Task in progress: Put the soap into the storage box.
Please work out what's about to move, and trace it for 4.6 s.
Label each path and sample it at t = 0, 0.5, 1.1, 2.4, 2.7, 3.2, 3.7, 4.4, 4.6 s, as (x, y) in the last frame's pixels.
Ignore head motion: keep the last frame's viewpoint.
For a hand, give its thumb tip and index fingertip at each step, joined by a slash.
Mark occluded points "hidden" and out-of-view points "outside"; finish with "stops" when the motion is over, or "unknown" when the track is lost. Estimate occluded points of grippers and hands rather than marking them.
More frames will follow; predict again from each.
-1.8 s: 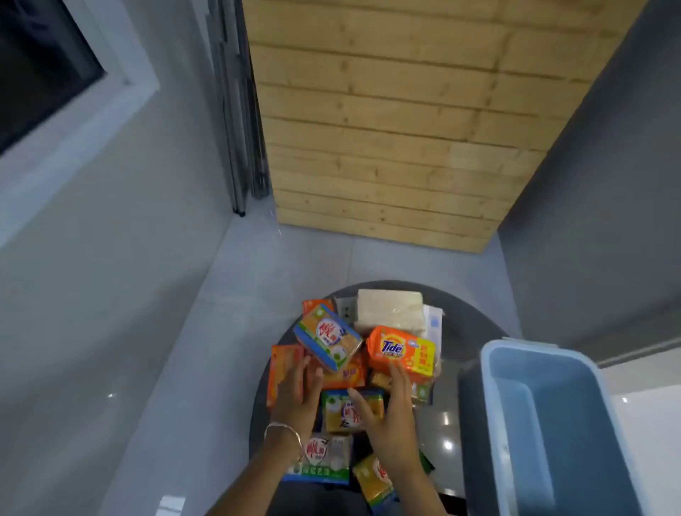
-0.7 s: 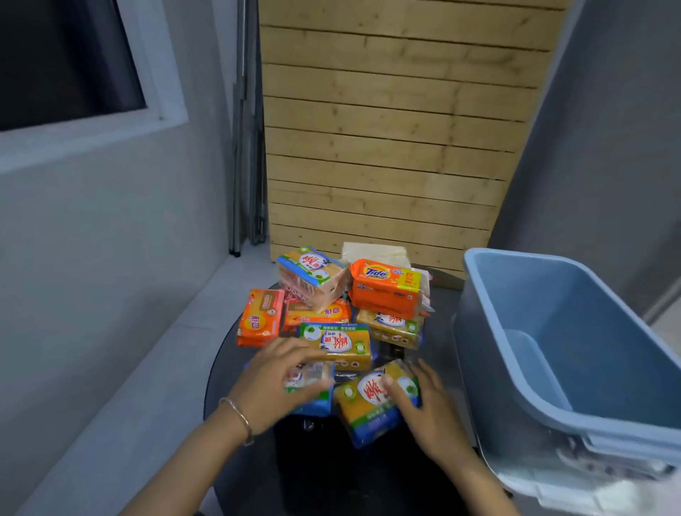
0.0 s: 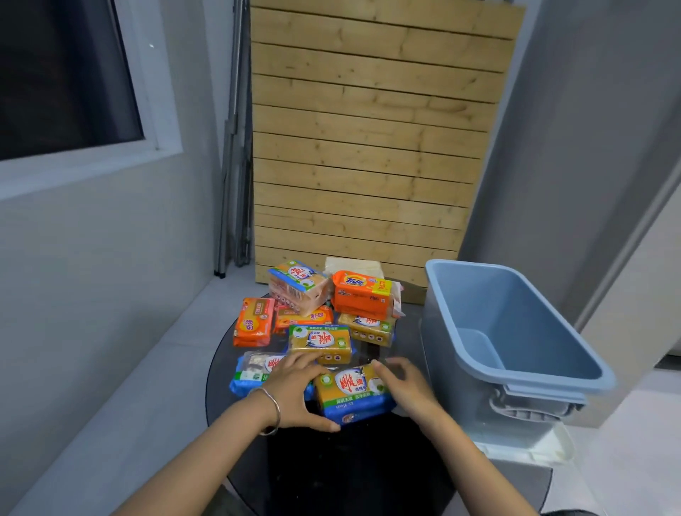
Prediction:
orange Tide soap pack: (363, 295) (363, 292) (363, 246) (454, 335) (453, 344) (457, 342) (458, 329) stops
left hand: (338, 424)/(333, 367) (341, 280)/(337, 275) (347, 242)/(342, 239) (439, 285)/(422, 275) (438, 286)/(422, 277) (440, 290)/(419, 282) (399, 271)/(391, 263) (321, 293)/(277, 273) (319, 291)/(281, 267)
right hand: (369, 362)/(374, 367) (378, 284)/(390, 286) (386, 237)/(401, 225) (453, 297)/(452, 319) (448, 307)/(447, 327) (445, 317)/(444, 336) (464, 274)/(459, 285) (314, 263)/(321, 279) (314, 264)/(316, 279)

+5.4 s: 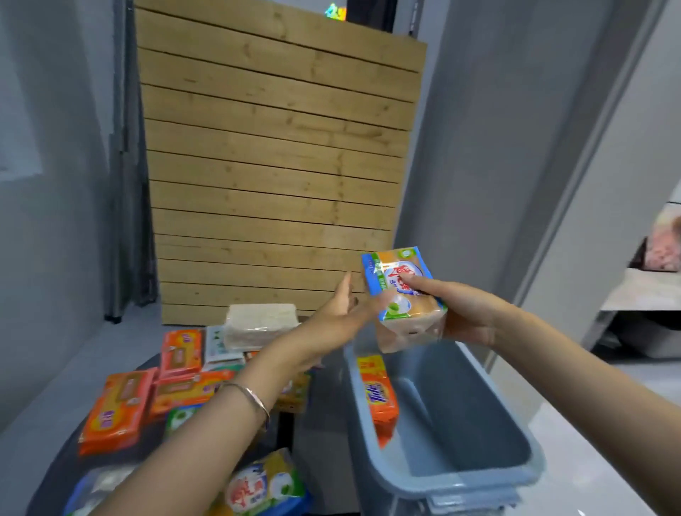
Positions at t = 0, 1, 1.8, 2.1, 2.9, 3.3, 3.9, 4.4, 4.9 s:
thick tan soap pack with blue edges: (402, 297) (416, 382) stops
yellow soap bar in blue-green wrapper: (259, 487) (259, 487) (259, 487) (261, 493) (313, 346) (416, 375) (391, 449) stops
left hand: (398, 298)/(369, 271) (399, 374)/(389, 367) (255, 432)/(263, 401) outside/(243, 457) (335, 388)/(294, 339) (364, 352)/(349, 326) (360, 369)/(348, 340) (350, 365)/(335, 339) (291, 401)/(287, 350)
right hand: (397, 279)/(386, 296) (404, 352)/(399, 363) (298, 367)/(295, 337) (244, 476)/(268, 445) (327, 336)/(325, 322) (415, 352)/(410, 366) (383, 429)/(377, 430) (394, 440)/(393, 443) (387, 367)/(386, 380)

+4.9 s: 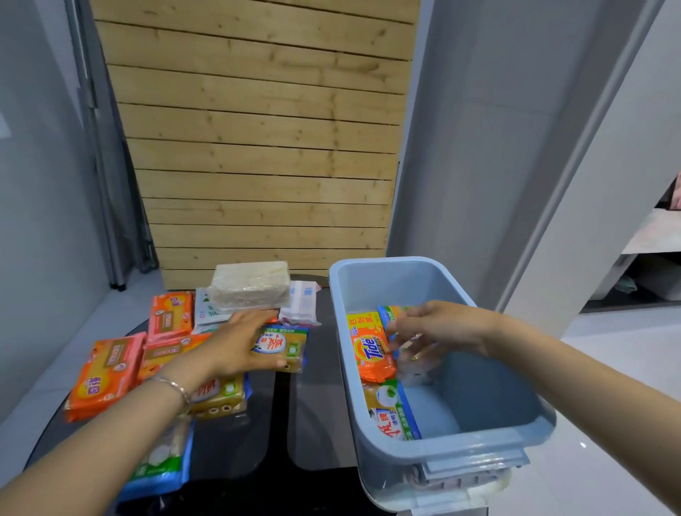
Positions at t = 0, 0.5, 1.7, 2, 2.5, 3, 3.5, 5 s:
yellow soap bar in blue-green wrapper: (277, 346) (270, 287) (449, 380) (433, 408) stops
yellow soap bar in blue-green wrapper: (216, 393) (216, 393) (216, 393) (216, 393) (216, 393) (216, 393) (207, 399) (394, 400)
left hand: (285, 361)/(280, 310) (300, 292)/(257, 273) (361, 313)/(328, 277) (354, 313)/(330, 275) (355, 312)/(333, 277) (342, 305)/(317, 282) (218, 420)/(227, 353) (355, 318)/(333, 282)
right hand: (383, 323)/(383, 337) (378, 302)/(373, 306) (427, 349)/(419, 340) (410, 386)/(416, 377) (417, 384)/(417, 370) (404, 363)/(396, 352) (348, 316)/(340, 314) (378, 372)/(394, 381)

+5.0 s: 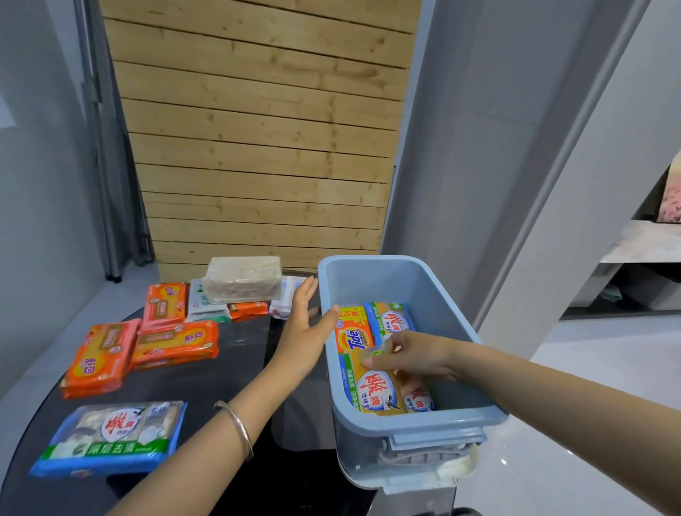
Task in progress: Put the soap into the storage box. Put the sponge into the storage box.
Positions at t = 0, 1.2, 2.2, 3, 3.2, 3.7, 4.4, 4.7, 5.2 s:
pale soap pack in clear blue wrapper: (113, 437) (116, 444) (398, 315) (416, 383) stops
white plastic-wrapped sponge block: (243, 278) (243, 278) (243, 278) (243, 278) (243, 278) (243, 278) (245, 277) (245, 279) (261, 201)
left hand: (339, 308)/(321, 274) (140, 470)/(152, 416) (360, 257)/(349, 257) (342, 293)/(321, 266) (288, 288)/(269, 262) (140, 321)/(110, 306) (231, 277)/(217, 244) (233, 293)/(231, 254) (251, 224)/(239, 156)
right hand: (359, 359)/(373, 368) (321, 303)/(329, 312) (401, 286)/(395, 274) (388, 345)/(384, 339) (358, 291)/(354, 295) (201, 287)/(210, 282) (272, 292)/(264, 255) (270, 292)/(263, 258) (292, 223)/(283, 164)

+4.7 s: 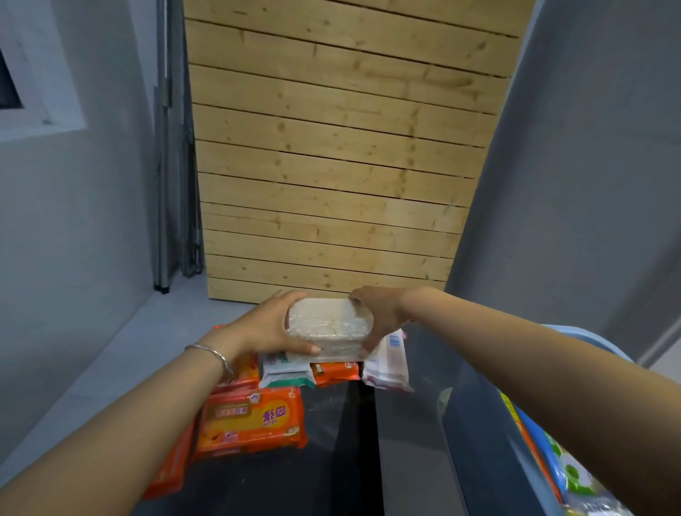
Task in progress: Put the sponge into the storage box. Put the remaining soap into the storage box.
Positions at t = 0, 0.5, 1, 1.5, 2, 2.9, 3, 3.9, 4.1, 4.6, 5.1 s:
white plastic-wrapped sponge block: (330, 328) (406, 246) (592, 374) (543, 406) (528, 406) (550, 405) stops
orange wrapped soap bar: (170, 457) (170, 457) (170, 457) (170, 457) (170, 457) (169, 441) (165, 437) (203, 507) (207, 483) (376, 393) (407, 393)
orange wrapped soap bar: (251, 420) (251, 420) (251, 420) (251, 420) (251, 420) (251, 420) (244, 433) outside (323, 501) (652, 419) (574, 513)
left hand: (322, 353)/(315, 295) (412, 291)/(378, 179) (589, 428)/(542, 294) (522, 429)/(516, 309) (490, 391)/(479, 342) (210, 404)/(167, 391) (202, 420)/(176, 427) (228, 508)/(197, 503) (232, 473)/(226, 464) (420, 404)/(393, 389) (450, 396)/(446, 395)
right hand: (363, 350)/(349, 300) (455, 285)/(429, 193) (643, 421)/(584, 295) (580, 434)/(538, 353) (534, 419)/(485, 367) (292, 440)/(289, 359) (276, 467)/(277, 385) outside/(304, 484) (312, 490)/(343, 436) (656, 401)/(629, 357) (567, 485)/(550, 474)

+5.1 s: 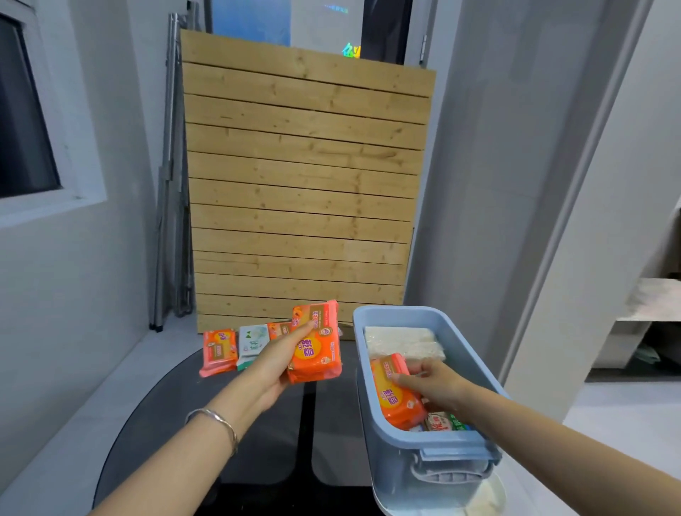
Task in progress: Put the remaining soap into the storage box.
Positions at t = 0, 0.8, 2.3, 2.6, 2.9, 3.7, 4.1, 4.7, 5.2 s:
orange wrapped soap bar: (315, 340) (416, 336) (449, 396) stops
orange wrapped soap bar: (219, 352) (219, 352) (219, 352) (220, 348) (226, 348) (204, 402) (210, 347) (312, 310) (388, 323)
orange wrapped soap bar: (279, 332) (279, 332) (279, 332) (283, 340) (283, 341) (277, 394) (286, 336) (396, 372) (402, 393)
white and green soap pack: (253, 344) (253, 344) (253, 344) (253, 344) (256, 345) (239, 398) (230, 402) stops
left hand: (318, 323)/(322, 328) (425, 310)/(414, 321) (236, 341)/(227, 331) (228, 348)/(215, 346) (230, 351)/(224, 349) (209, 409)/(172, 392) (211, 355)/(177, 335) (320, 315)/(289, 284) (401, 330)/(373, 299)
right hand: (392, 376)/(394, 379) (424, 379)/(403, 291) (296, 329)/(291, 307) (267, 335)/(284, 325) (273, 339)/(290, 338) (273, 397)/(289, 384) (287, 340)/(307, 308) (399, 378)/(399, 366) (429, 329)/(431, 298)

